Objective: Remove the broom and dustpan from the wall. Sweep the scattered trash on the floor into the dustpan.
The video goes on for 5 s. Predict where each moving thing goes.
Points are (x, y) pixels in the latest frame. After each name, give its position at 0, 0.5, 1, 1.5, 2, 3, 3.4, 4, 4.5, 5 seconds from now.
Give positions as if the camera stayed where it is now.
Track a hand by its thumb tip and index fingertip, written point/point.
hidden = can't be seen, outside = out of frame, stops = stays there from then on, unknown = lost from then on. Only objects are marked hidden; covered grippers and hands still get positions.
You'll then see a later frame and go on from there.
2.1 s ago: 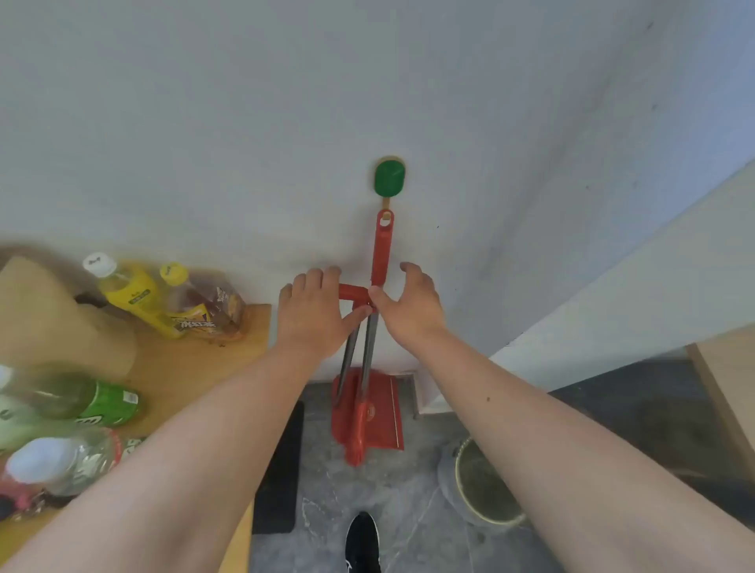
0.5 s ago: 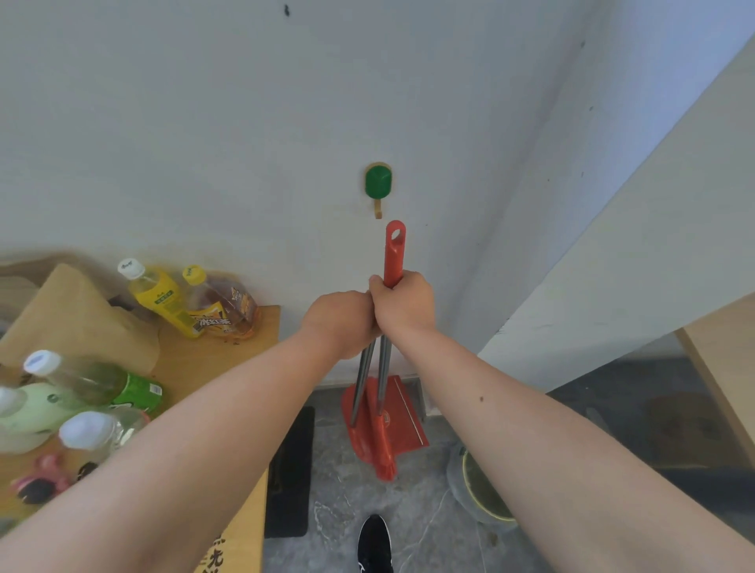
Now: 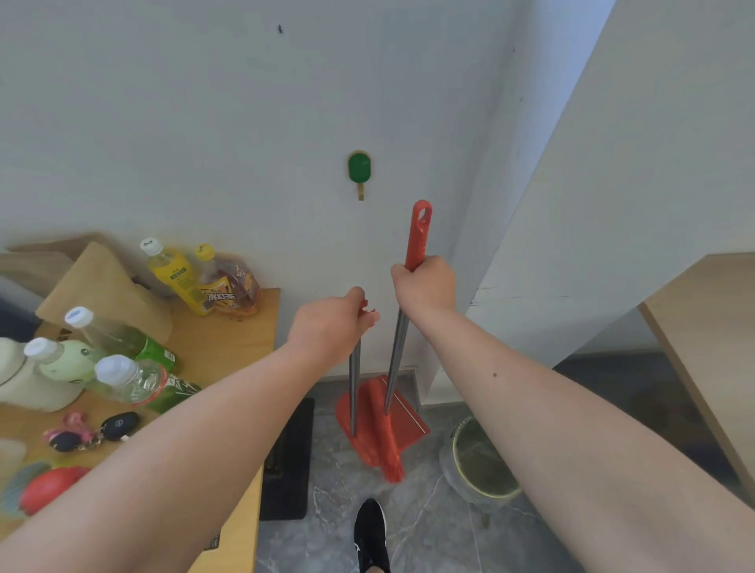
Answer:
red broom: (398, 348) (451, 480) outside outside outside outside outside outside outside outside
red long-handled dustpan: (363, 408) (404, 534) outside outside outside outside outside outside outside outside
left hand: (376, 307)/(358, 303) (389, 436)/(362, 450) outside outside outside unknown
right hand: (401, 269)/(406, 279) (431, 406)/(433, 408) outside outside outside unknown

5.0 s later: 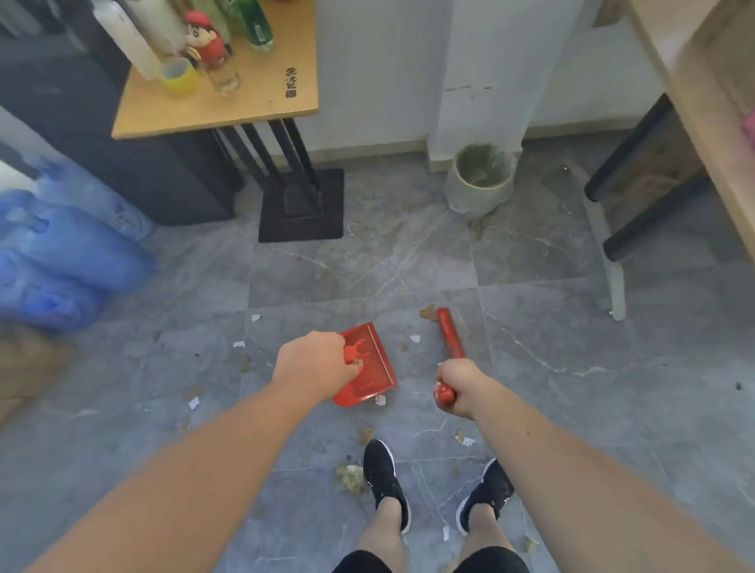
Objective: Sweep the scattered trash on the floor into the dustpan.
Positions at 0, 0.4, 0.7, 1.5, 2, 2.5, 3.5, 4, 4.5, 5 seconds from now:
red broom: (452, 345) (369, 351) (329, 364) (312, 304) (294, 319) (278, 382) (298, 399) (218, 343) (168, 266) (152, 318)
red long-handled dustpan: (365, 364) (297, 372) (278, 388) (259, 350) (228, 370) (205, 450) (257, 492) (180, 428) (138, 357) (135, 395)
paper and cardboard scraps: (395, 384) (360, 365) (351, 385) (351, 383) (352, 388) (333, 386) (345, 412) (337, 406) stops
left hand: (356, 357)/(337, 361) (286, 367)/(267, 377) (267, 381)/(245, 389) (249, 338)/(231, 346) (212, 358)/(191, 370) (171, 444)/(155, 467) (219, 495)/(207, 529) (142, 431)/(133, 464) (124, 365)/(122, 391) (134, 412)/(140, 431)
right hand: (447, 384)/(438, 366) (376, 388)/(361, 378) (345, 403)/(337, 393) (330, 317)/(324, 312) (318, 335)/(310, 335) (308, 404)/(303, 408) (338, 401)/(334, 401) (255, 332)/(251, 329) (202, 268)/(196, 268) (198, 315)/(186, 315)

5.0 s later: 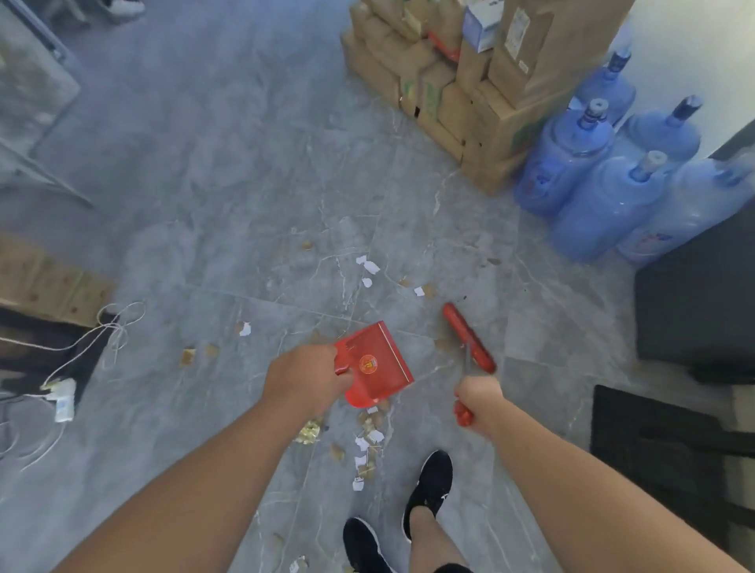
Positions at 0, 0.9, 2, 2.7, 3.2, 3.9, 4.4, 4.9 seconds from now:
red broom: (468, 350) (273, 471) (329, 367) (464, 237) (399, 241) (294, 322) (243, 467) (222, 562)
red long-handled dustpan: (369, 364) (175, 552) (249, 438) (387, 274) (331, 294) (237, 382) (175, 565) outside
paper and cardboard scraps: (368, 439) (359, 461) (354, 451) (354, 451) (354, 451) (293, 454) (278, 536) outside
left hand: (351, 366)/(332, 369) (163, 545)/(141, 565) (231, 416)/(213, 433) (366, 260)/(350, 269) (309, 284)/(299, 298) (214, 381)/(200, 406) (127, 559)/outside outside
right hand: (462, 399)/(462, 389) (294, 511)/(289, 502) (350, 362)/(347, 362) (478, 228)/(474, 225) (393, 240)/(386, 227) (306, 324)/(299, 323) (273, 463)/(267, 466) (249, 539)/(239, 546)

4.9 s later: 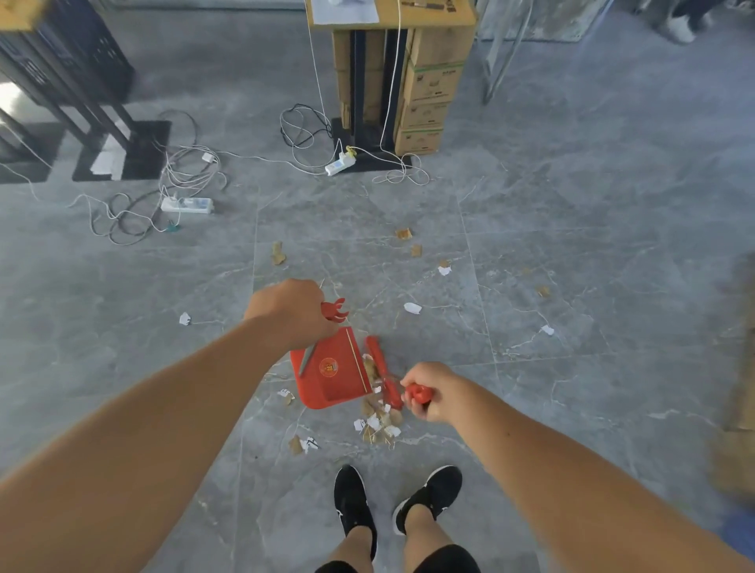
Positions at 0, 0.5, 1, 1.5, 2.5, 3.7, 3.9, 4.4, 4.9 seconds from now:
red broom: (388, 378) (406, 351) (549, 295) (694, 258) (579, 230) (399, 297) (399, 296) (429, 217) (471, 143)
red long-handled dustpan: (329, 366) (353, 354) (499, 294) (658, 242) (548, 220) (372, 319) (365, 330) (395, 230) (442, 155)
paper and cardboard scraps: (379, 416) (375, 414) (375, 414) (375, 414) (375, 414) (406, 369) (407, 365) (377, 399) (377, 399)
left hand: (332, 320)/(312, 323) (358, 307)/(336, 307) (515, 253)/(497, 252) (649, 223)/(635, 221) (538, 204)/(526, 206) (348, 303)/(335, 315) (327, 304)/(316, 321) (366, 207)/(352, 217) (417, 141)/(409, 149)
right hand: (410, 394)/(406, 389) (434, 347)/(431, 349) (576, 301)/(573, 300) (702, 271)/(710, 265) (580, 248)/(571, 242) (416, 313)/(398, 312) (411, 302)/(409, 299) (438, 216)/(438, 210) (480, 147)/(474, 145)

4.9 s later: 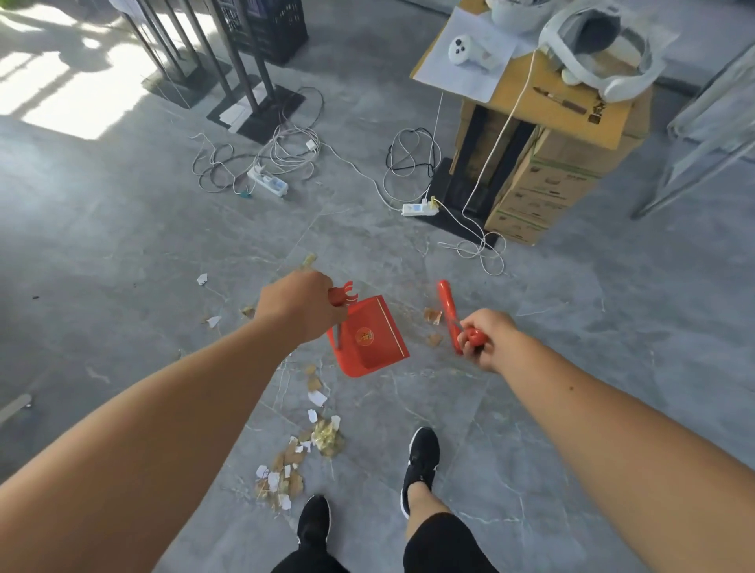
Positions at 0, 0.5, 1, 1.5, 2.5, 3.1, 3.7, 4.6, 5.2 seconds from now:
red broom: (453, 320) (468, 289) (368, 327) (253, 402) (169, 438) (220, 257) (254, 166) (238, 169) (187, 240)
red long-handled dustpan: (365, 336) (372, 316) (287, 376) (158, 489) (13, 536) (143, 292) (193, 183) (194, 170) (130, 262)
paper and cardboard scraps: (295, 458) (295, 458) (267, 464) (211, 520) (300, 452) (300, 452) (300, 452) (300, 452) (271, 417)
left hand: (343, 303)/(322, 309) (333, 295)/(313, 309) (258, 346)/(237, 362) (119, 459)/(95, 482) outside (110, 278)/(87, 301) (180, 179)/(159, 192) (170, 174)/(157, 191) (111, 273)/(102, 295)
right hand: (461, 332)/(456, 325) (467, 312)/(464, 305) (374, 347)/(366, 342) (263, 433)/(259, 422) (191, 434)/(189, 434) (242, 253)/(238, 250) (266, 166)/(264, 161) (252, 183)/(247, 177) (206, 251)/(197, 249)

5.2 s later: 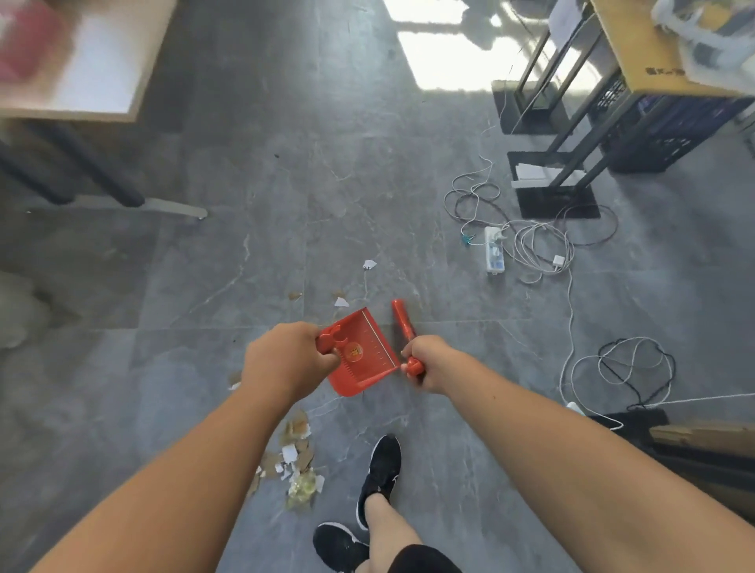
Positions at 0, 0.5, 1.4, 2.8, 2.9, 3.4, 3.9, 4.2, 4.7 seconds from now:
red broom: (407, 332) (281, 403) (139, 550) (385, 200) (395, 184) (362, 174) (303, 231) (257, 303) (184, 456)
red long-handled dustpan: (356, 352) (165, 475) outside (346, 227) (359, 206) (333, 185) (257, 263) (222, 352) (150, 566)
paper and cardboard scraps: (291, 461) (263, 482) (263, 508) (303, 444) (303, 444) (303, 444) (303, 444) (287, 466) (280, 514)
left hand: (334, 340)/(309, 362) (137, 466)/(102, 509) outside (329, 215)/(316, 228) (342, 195)/(330, 206) (319, 178)/(306, 188) (243, 262)/(233, 270) (204, 342)/(193, 352) (113, 571)/outside
right hand: (409, 360)/(405, 346) (288, 442)/(288, 427) (166, 568)/(158, 567) (395, 215)/(387, 206) (406, 201)/(397, 193) (370, 196)/(366, 191) (319, 255)/(312, 248) (275, 316)/(269, 314) (217, 466)/(204, 462)

